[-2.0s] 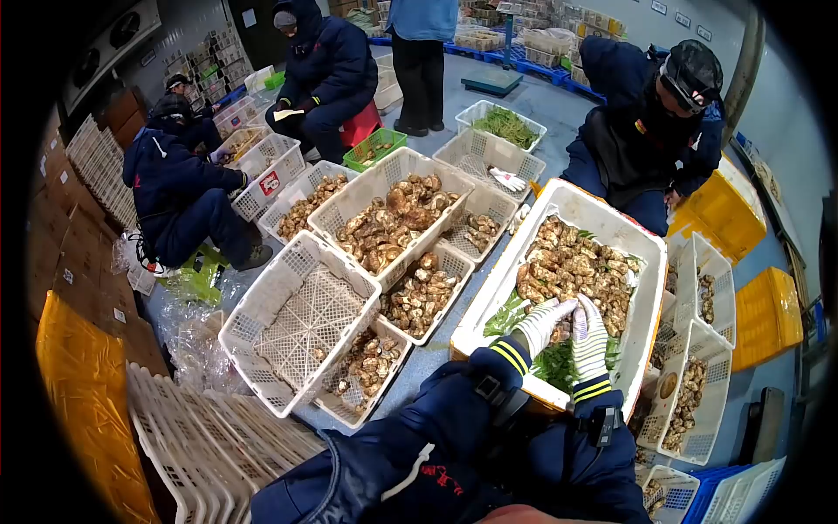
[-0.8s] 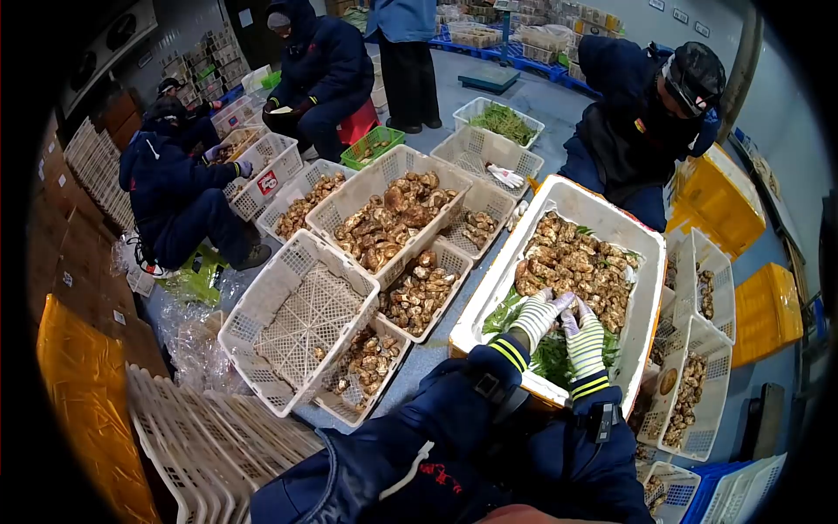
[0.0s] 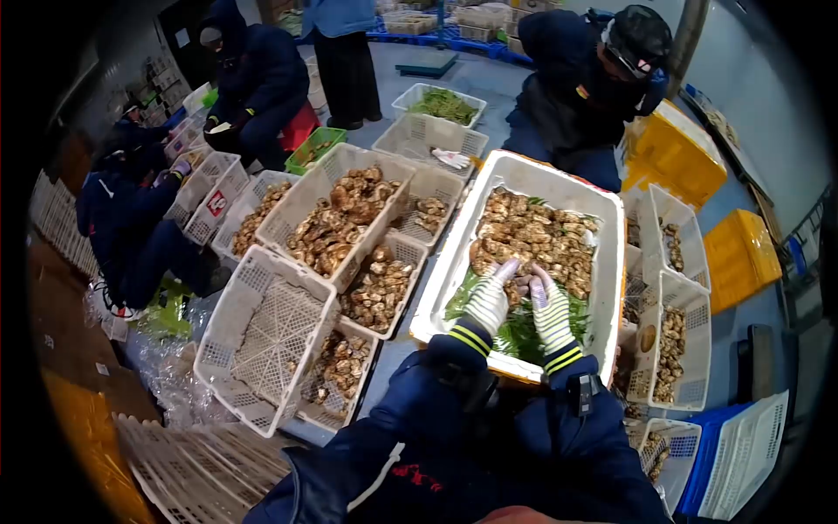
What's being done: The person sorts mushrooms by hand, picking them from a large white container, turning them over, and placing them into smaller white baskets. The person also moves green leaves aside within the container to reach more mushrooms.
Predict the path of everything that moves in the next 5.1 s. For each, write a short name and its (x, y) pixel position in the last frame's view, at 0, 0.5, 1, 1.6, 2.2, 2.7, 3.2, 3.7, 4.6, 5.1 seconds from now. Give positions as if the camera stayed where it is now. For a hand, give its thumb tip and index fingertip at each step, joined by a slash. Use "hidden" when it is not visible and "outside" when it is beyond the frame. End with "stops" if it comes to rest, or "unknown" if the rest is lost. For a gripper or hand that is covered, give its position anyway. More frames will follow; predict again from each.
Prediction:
brown and cream mushroom: (519, 279) (521, 265) (529, 267) (531, 268) (446, 271) (476, 273) (528, 277) (535, 283) stops
left hand: (512, 265)/(515, 260) (528, 275)/(521, 248) (528, 280)/(523, 254) (530, 281)/(530, 254) (420, 243)/(428, 240) (434, 244)/(468, 231) (499, 254)/(515, 250) (523, 265)/(529, 266) (529, 274)/(528, 285) (523, 272)/(551, 267)
right hand: (534, 280)/(530, 268) (543, 277)/(534, 268) (532, 283)/(545, 259) (535, 283)/(549, 258) (543, 275)/(545, 263) (519, 285)/(525, 266) (541, 283)/(525, 282) (550, 276)/(525, 276) (554, 274)/(532, 276) (555, 283)/(525, 287)

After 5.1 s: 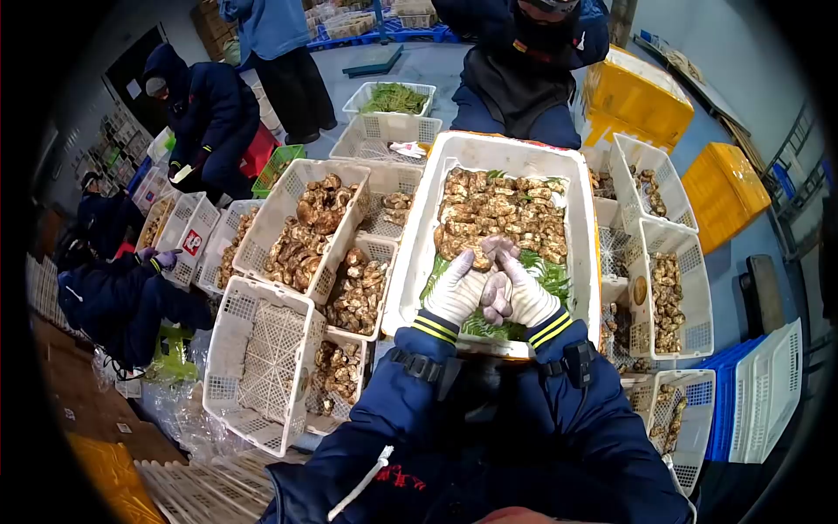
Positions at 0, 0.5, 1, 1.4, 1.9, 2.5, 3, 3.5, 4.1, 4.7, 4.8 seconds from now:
brown and cream mushroom: (481, 261) (477, 262) (438, 250) (435, 251) (440, 249) (445, 245) (445, 242) (461, 246) (456, 252) stops
small brown and cream mushroom: hidden hidden hidden (508, 257) (505, 245) (495, 259) (480, 251) (483, 301) hidden hidden hidden
left hand: (466, 251)/(500, 240) (462, 255)/(487, 246) (451, 237)/(454, 239) (447, 240)/(446, 240) (455, 240)/(455, 237) (471, 243)/(473, 231) (461, 239)/(459, 228) (444, 231)/(463, 223) (434, 234)/(459, 226) (422, 230)/(458, 219) (424, 230)/(461, 220)
right hand: (505, 256)/(478, 265) (513, 270)/(487, 264) (544, 244)/(544, 243) (508, 270)/(518, 256) (502, 253)/(509, 248) (510, 238)/(486, 249) (499, 247)/(503, 240) (526, 231)/(499, 237) (500, 333)/(507, 322) (498, 345)/(491, 335) (497, 345)/(490, 336)

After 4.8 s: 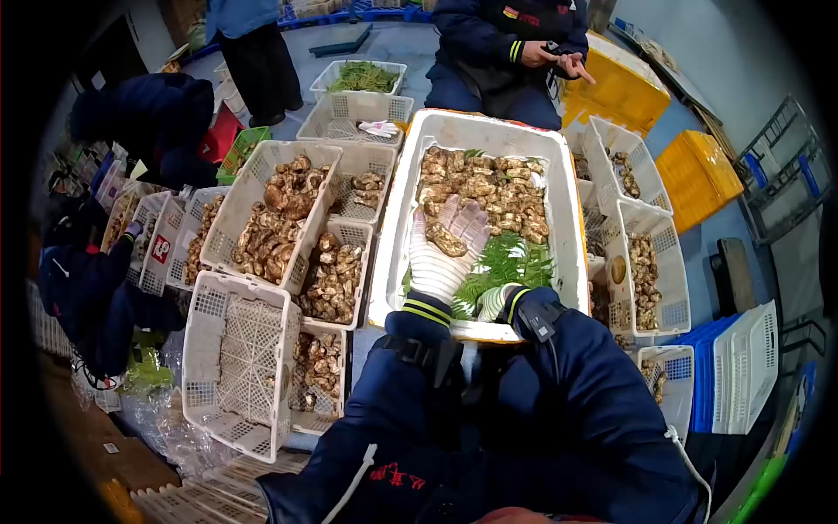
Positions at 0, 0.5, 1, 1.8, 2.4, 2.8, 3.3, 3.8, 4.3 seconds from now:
brown and cream mushroom: (445, 238) (448, 241) (452, 239) (606, 262) hidden hidden hidden hidden hidden
small brown and cream mushroom: hidden hidden (470, 254) (607, 276) hidden hidden hidden hidden hidden
left hand: (417, 212)/(456, 201) (426, 215)/(460, 203) (433, 221)/(445, 215) (447, 225)/(455, 225) (407, 232)/(398, 225) (423, 228)/(415, 225) (435, 222)/(437, 221) (438, 222)/(436, 221) (444, 229)/(437, 220)
right hand: (487, 329)/(477, 319) (484, 329)/(477, 322) (472, 245)/(471, 238) (613, 248)/(610, 246) (533, 212)/(530, 205) (460, 230)/(462, 221) (466, 224)/(471, 217) (491, 235)/(496, 236) (469, 233)/(470, 232)

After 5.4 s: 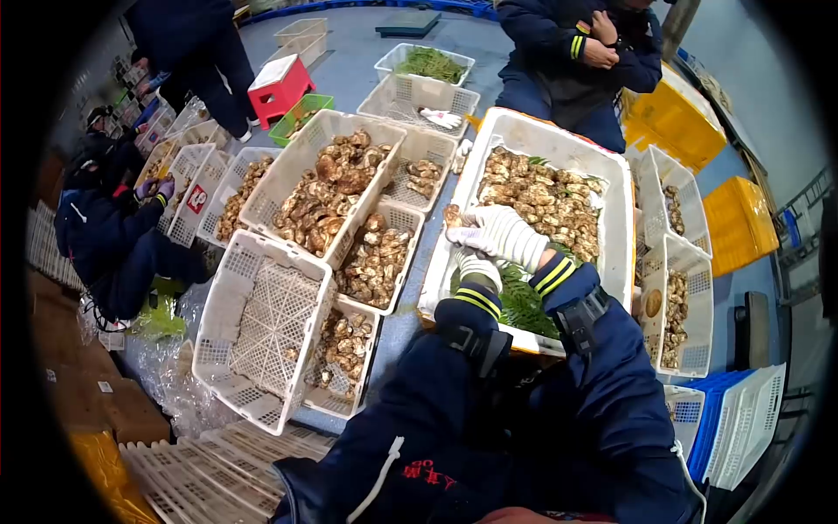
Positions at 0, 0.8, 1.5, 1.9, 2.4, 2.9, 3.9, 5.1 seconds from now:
brown-capped mushroom: (453, 216) (447, 215) (454, 216) (470, 215) (489, 214) (491, 217) (510, 233) (570, 276)
large thick-stemmed mushroom: hidden (499, 233) (504, 226) (529, 222) (538, 234) (540, 246) (654, 260) hidden
left hand: (476, 217)/(486, 222) (467, 209)/(454, 205) (466, 211)/(462, 205) (483, 209)/(473, 204) (515, 232)/(506, 208) (514, 237)/(506, 217) (519, 221)/(515, 212) (573, 261)/(577, 258)
right hand: (449, 235)/(468, 233) (534, 228)/(537, 222) (509, 236)/(513, 233) (549, 230)/(533, 243) (561, 235)/(542, 252) (527, 262)/(548, 245) (634, 264)/(624, 275) (637, 388)/(636, 376)

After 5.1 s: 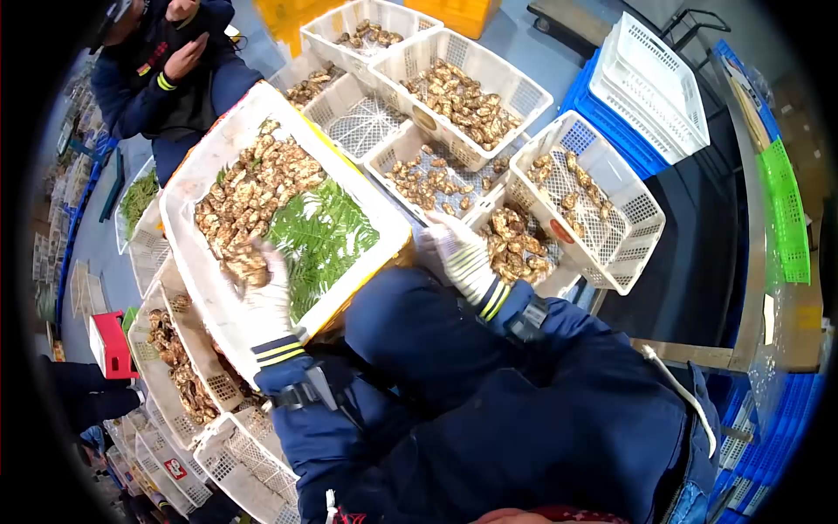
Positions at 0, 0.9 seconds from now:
brown-capped mushroom: (246, 269) (381, 197)
left hand: (224, 270)/(241, 247) (241, 260)/(264, 238)
right hand: (436, 232)/(428, 219) (419, 163)/(369, 171)

